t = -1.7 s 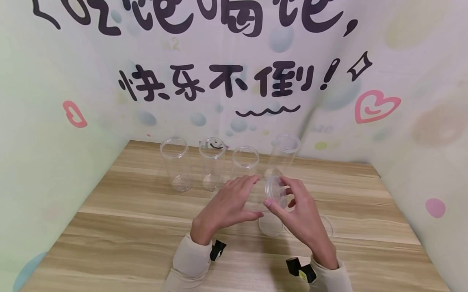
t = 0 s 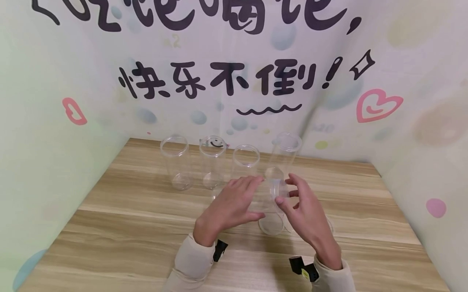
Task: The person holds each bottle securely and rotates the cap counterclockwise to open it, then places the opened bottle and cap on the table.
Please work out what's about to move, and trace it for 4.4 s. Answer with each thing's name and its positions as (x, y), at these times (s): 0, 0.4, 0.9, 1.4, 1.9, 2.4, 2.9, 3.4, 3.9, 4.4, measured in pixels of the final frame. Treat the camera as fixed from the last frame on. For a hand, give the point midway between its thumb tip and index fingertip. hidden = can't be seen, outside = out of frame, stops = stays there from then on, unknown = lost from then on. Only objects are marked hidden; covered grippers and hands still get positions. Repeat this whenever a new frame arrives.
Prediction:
clear plastic screw lid: (278, 193) (280, 195) (280, 196) (281, 199) (281, 203) (278, 199) (279, 191) (280, 195) (278, 195) (276, 199)
right hand: (280, 185) (274, 190) (274, 191) (274, 198) (275, 204) (272, 200) (285, 181) (280, 183) (273, 188) (269, 192)

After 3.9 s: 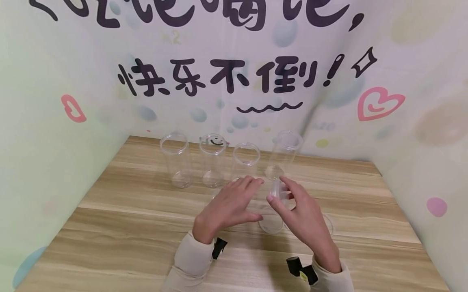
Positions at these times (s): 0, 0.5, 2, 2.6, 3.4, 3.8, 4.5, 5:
clear plastic jar: (245, 195) (245, 197) (245, 194) (235, 190) (227, 187) stops
clear plastic screw lid: (279, 194) (276, 198) (288, 193) (288, 194) (284, 192) stops
left hand: (262, 199) (261, 200) (251, 192) (240, 185) (227, 178) (225, 177) (217, 208) (275, 190)
right hand: (273, 186) (269, 191) (281, 193) (282, 193) (284, 188) (281, 189) (280, 190) (283, 192)

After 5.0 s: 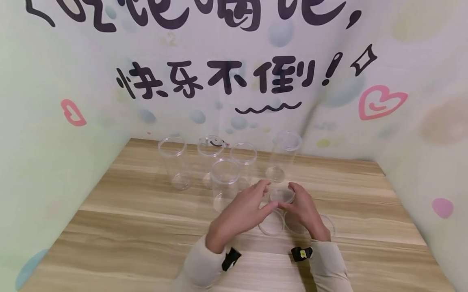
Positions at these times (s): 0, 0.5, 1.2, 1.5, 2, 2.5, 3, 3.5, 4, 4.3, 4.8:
clear plastic jar: (282, 157) (282, 157) (282, 157) (282, 157) (283, 157) (290, 155) (288, 168) (278, 190) (272, 195) (271, 196) (267, 197)
clear plastic screw lid: (288, 141) (288, 141) (288, 141) (288, 141) (288, 141) (301, 137) (297, 150) (286, 176) (291, 180) (293, 182) (287, 183)
left hand: (273, 192) (281, 166) (280, 153) (280, 152) (281, 150) (292, 147) (287, 162) (280, 188) (277, 188) (279, 192) (276, 193)
right hand: (283, 193) (279, 196) (281, 195) (281, 196) (281, 195) (289, 189) (299, 180) (305, 173) (288, 177) (287, 177) (281, 179)

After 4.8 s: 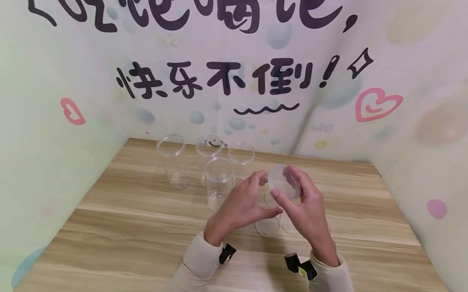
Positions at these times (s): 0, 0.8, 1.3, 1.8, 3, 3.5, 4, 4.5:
clear plastic jar: (265, 196) (259, 194) (253, 193) stops
clear plastic screw lid: (284, 182) (279, 183) (275, 183) stops
left hand: (273, 192) (268, 193) (264, 192) stops

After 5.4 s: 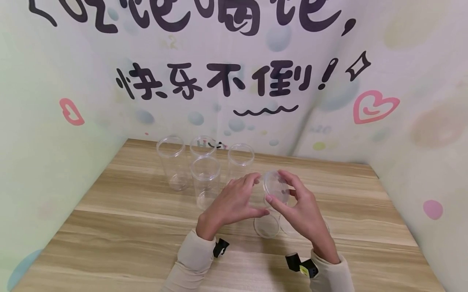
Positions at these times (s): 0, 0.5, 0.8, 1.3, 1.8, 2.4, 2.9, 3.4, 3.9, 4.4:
right hand: (272, 184) (272, 185) (272, 186) (279, 178) (278, 179) (275, 183) (274, 186) (283, 178) (276, 184) (275, 185)

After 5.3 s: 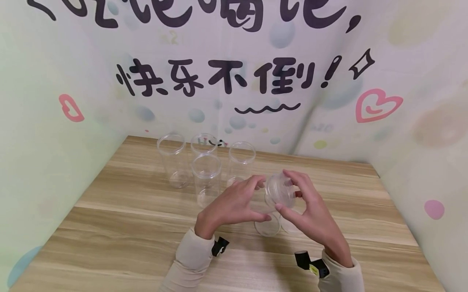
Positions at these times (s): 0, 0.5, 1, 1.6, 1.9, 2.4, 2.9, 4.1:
clear plastic jar: (254, 197) (255, 191) (243, 190) (199, 178) (172, 174) (160, 179) (162, 180) (169, 182)
clear plastic screw lid: (283, 190) (298, 182) (296, 182) (283, 187) (278, 189) (267, 194) (259, 197) (254, 199)
left hand: (267, 198) (264, 188) (252, 189) (204, 176) (176, 173) (162, 172) (164, 175) (167, 180)
right hand: (279, 188) (294, 179) (291, 180) (281, 184) (276, 185) (264, 189) (255, 194) (252, 197)

